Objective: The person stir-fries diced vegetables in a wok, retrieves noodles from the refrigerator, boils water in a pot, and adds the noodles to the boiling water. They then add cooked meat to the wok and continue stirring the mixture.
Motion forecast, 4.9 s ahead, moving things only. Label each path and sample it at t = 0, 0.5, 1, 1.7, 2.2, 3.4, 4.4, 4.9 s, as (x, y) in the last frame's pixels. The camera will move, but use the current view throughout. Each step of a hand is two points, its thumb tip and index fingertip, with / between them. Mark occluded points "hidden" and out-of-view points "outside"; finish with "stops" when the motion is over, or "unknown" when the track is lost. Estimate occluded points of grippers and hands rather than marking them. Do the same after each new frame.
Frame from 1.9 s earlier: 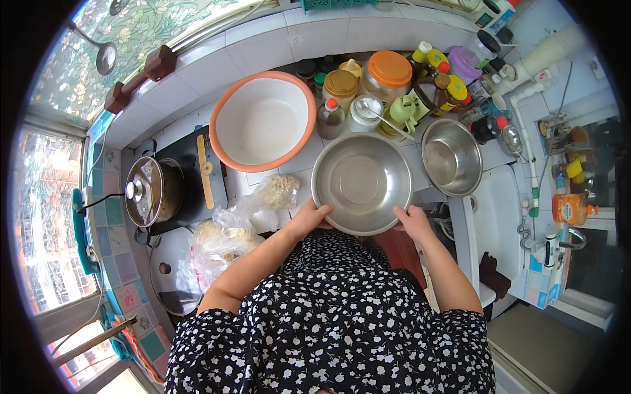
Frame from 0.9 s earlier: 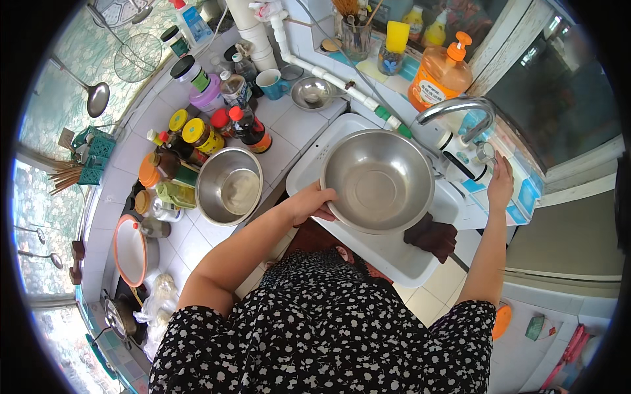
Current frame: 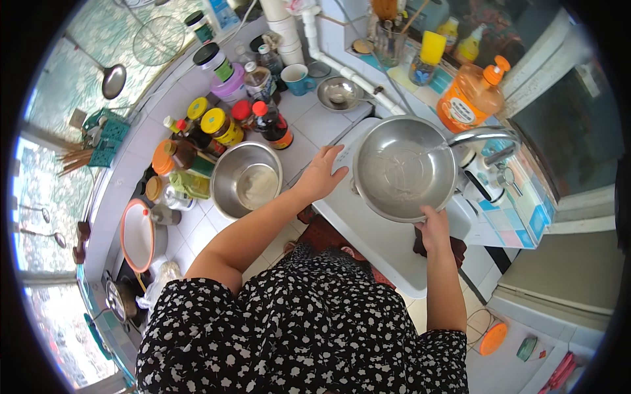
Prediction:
wide shallow steel bowl: (405, 168) (390, 176) (442, 222) (423, 217) (388, 189) (391, 194) (365, 132) (366, 98)
deep steel bowl: (246, 179) (248, 182) (353, 195) (374, 144) (328, 115) (376, 196) (360, 107) (363, 76)
left hand: (345, 166)/(337, 144) (246, 212)/(253, 213) (320, 202)/(321, 200) (333, 145)/(337, 106) (291, 113)/(293, 75) (348, 193)/(349, 182) (317, 145)/(307, 111) (308, 122)/(289, 86)
right hand: (422, 207)/(428, 193) (409, 211)/(408, 201) (449, 254)/(456, 242) (433, 250)/(441, 237) (412, 206)/(426, 186) (427, 209)/(430, 202) (499, 188)/(516, 176) (508, 187)/(513, 188)

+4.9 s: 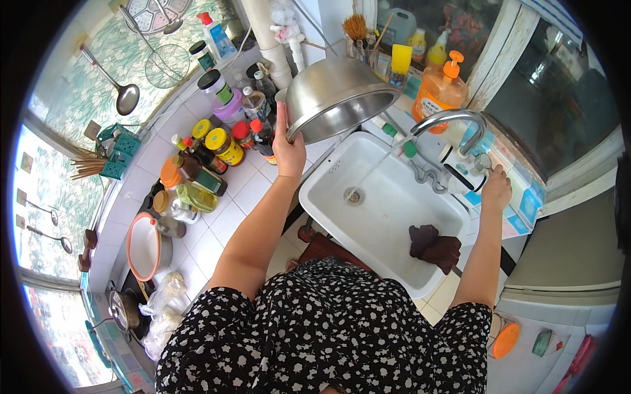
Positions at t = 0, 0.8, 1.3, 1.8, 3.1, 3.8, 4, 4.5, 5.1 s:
wide shallow steel bowl: (343, 108) (321, 146) (232, 215) (134, 247) (144, 248) stops
deep steel bowl: (337, 89) (320, 150) (233, 222) (137, 250) hidden hidden hidden hidden hidden
red-printed plastic bag of noodles: (161, 327) (161, 327) (161, 327) (161, 327) (171, 327) (168, 301) (175, 281) (190, 245) (178, 251)
clear plastic bag of pale noodles: (173, 286) (173, 286) (173, 286) (173, 286) (162, 304) (164, 277) (174, 254) (207, 223) (229, 218)
left hand: (295, 131)/(277, 102) (299, 176)/(299, 167) (211, 251)/(219, 249) (138, 271)/(143, 270) (170, 337)/(162, 333) (154, 295)/(152, 282) (157, 271)/(159, 259) (172, 239)/(172, 231) (147, 246)/(148, 243)
right hand: (490, 173)/(495, 174) (406, 201)/(420, 194) (270, 233)/(272, 215) (169, 270)/(170, 262) (173, 302)/(152, 294) (167, 288)/(166, 285) (179, 261)/(175, 258) (218, 194)/(214, 193) (254, 165)/(257, 145)

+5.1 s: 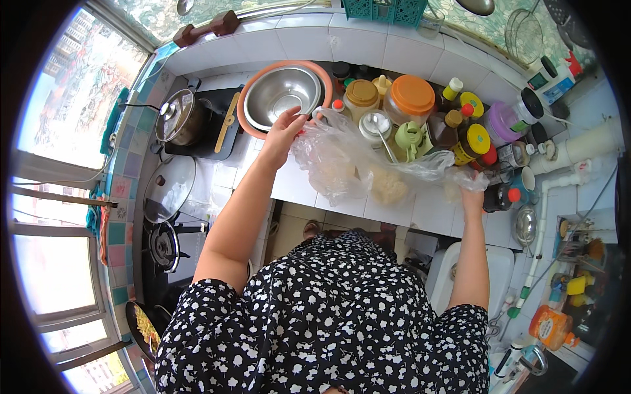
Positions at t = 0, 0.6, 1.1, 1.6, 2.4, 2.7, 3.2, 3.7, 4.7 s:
red-printed plastic bag of noodles: (330, 163) (325, 179) (331, 182) (337, 186) (346, 181) (346, 181) (330, 182) stops
clear plastic bag of pale noodles: (392, 183) (378, 167) stops
small tinted glass lid with steel knob: (175, 114) (175, 114) (175, 114) (175, 114) (175, 114) (175, 114) (175, 114) (181, 114) (236, 167)
left hand: (303, 117)/(301, 108) (298, 166)/(298, 163) (301, 203)/(325, 193) (307, 205)/(313, 200) (318, 164)/(314, 145) (323, 170)/(324, 162) (219, 139)/(220, 142) (178, 115)/(172, 110) (236, 166)/(231, 156)
right hand: (458, 181)/(475, 170) (335, 193)/(347, 165) (341, 191)/(342, 185) (373, 193)/(375, 189) (376, 219)/(382, 178) (367, 207)/(372, 174) (351, 196)/(340, 173) (352, 191)/(351, 171) (361, 198)/(353, 180)

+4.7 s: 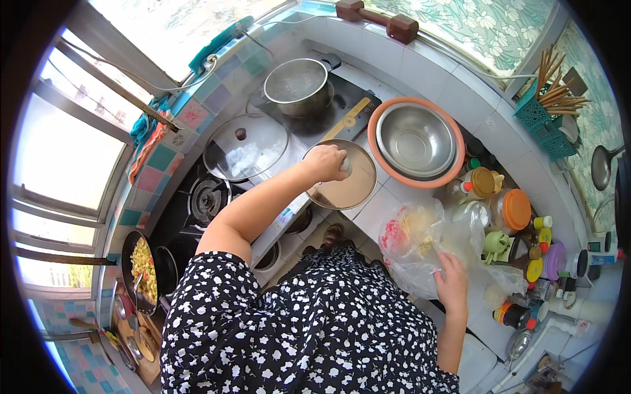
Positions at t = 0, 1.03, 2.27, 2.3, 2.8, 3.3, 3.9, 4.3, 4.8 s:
small tinted glass lid with steel knob: (339, 174) (358, 185) (358, 186) (358, 186) (359, 187) (302, 123) (299, 80) stops
left hand: (341, 174)/(339, 161) (356, 191)/(364, 171) (364, 121)/(370, 114) (363, 125)/(368, 120) (360, 198)/(369, 182) (305, 119)/(307, 101) (304, 76)/(299, 64) (280, 83)/(274, 78) (253, 144)/(248, 138)
right hand: (439, 273)/(441, 254) (433, 277)/(438, 261) (427, 287)/(439, 273) (428, 286)/(440, 272) (431, 271)/(440, 255) (428, 266)/(436, 250) (417, 271)/(429, 256) (421, 256)/(429, 240) (412, 220)/(415, 202)

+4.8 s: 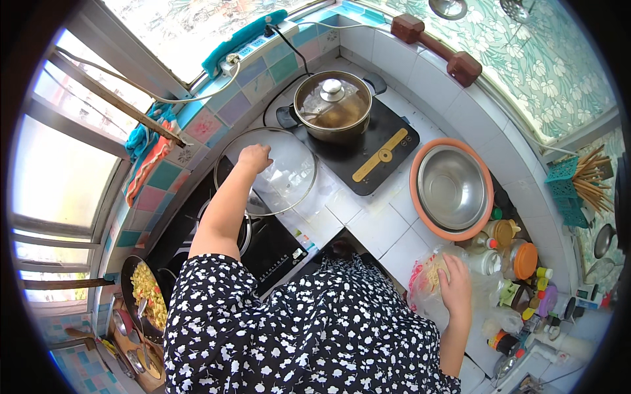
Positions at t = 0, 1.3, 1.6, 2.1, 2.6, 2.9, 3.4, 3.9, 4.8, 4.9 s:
red-printed plastic bag of noodles: (437, 284) (442, 286) (441, 286) (434, 289) (437, 304) stops
large clear glass lid with brown knob: (265, 170) (442, 186) stops
metal spatula: (142, 308) (142, 308) (142, 308) (142, 308) (142, 308) (142, 308) (142, 312) (148, 307) (142, 288) (140, 292)
left hand: (271, 163)/(265, 154) (449, 185)/(446, 171) (454, 190)/(449, 166) (427, 225)/(434, 224) (273, 349)/(275, 348) (180, 370)/(174, 369) (146, 346)/(137, 338) (144, 338)/(140, 333) (132, 315)/(130, 315) (129, 318)/(125, 315)
right hand: (441, 273)/(446, 256) (433, 310)/(450, 294) (431, 309)/(447, 293) (433, 296)/(439, 278) (347, 342)/(334, 334) (284, 371)/(270, 365) (208, 347)/(197, 323) (213, 346)/(198, 321) (215, 338)/(197, 319) (214, 338)/(196, 319)

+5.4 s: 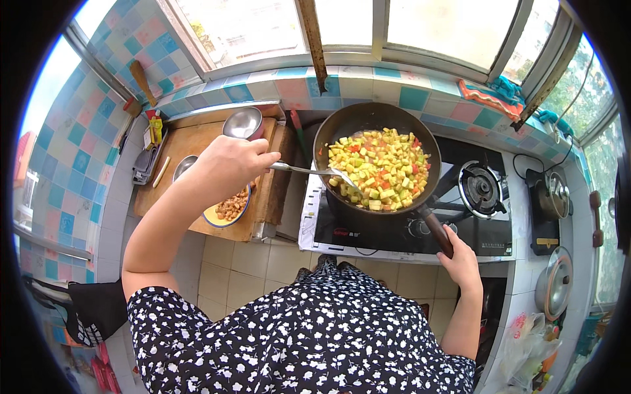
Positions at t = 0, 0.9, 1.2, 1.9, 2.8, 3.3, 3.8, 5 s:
metal spatula: (323, 172) (347, 140) (353, 139) (369, 139) (342, 146) (347, 142) (353, 107) (349, 168)
left hand: (261, 169)/(274, 157) (330, 143)/(319, 141) (308, 130)/(308, 117) (332, 128)/(322, 112) (306, 143)/(294, 139) (326, 150)/(318, 145) (322, 105)/(313, 98) (304, 171)/(305, 163)

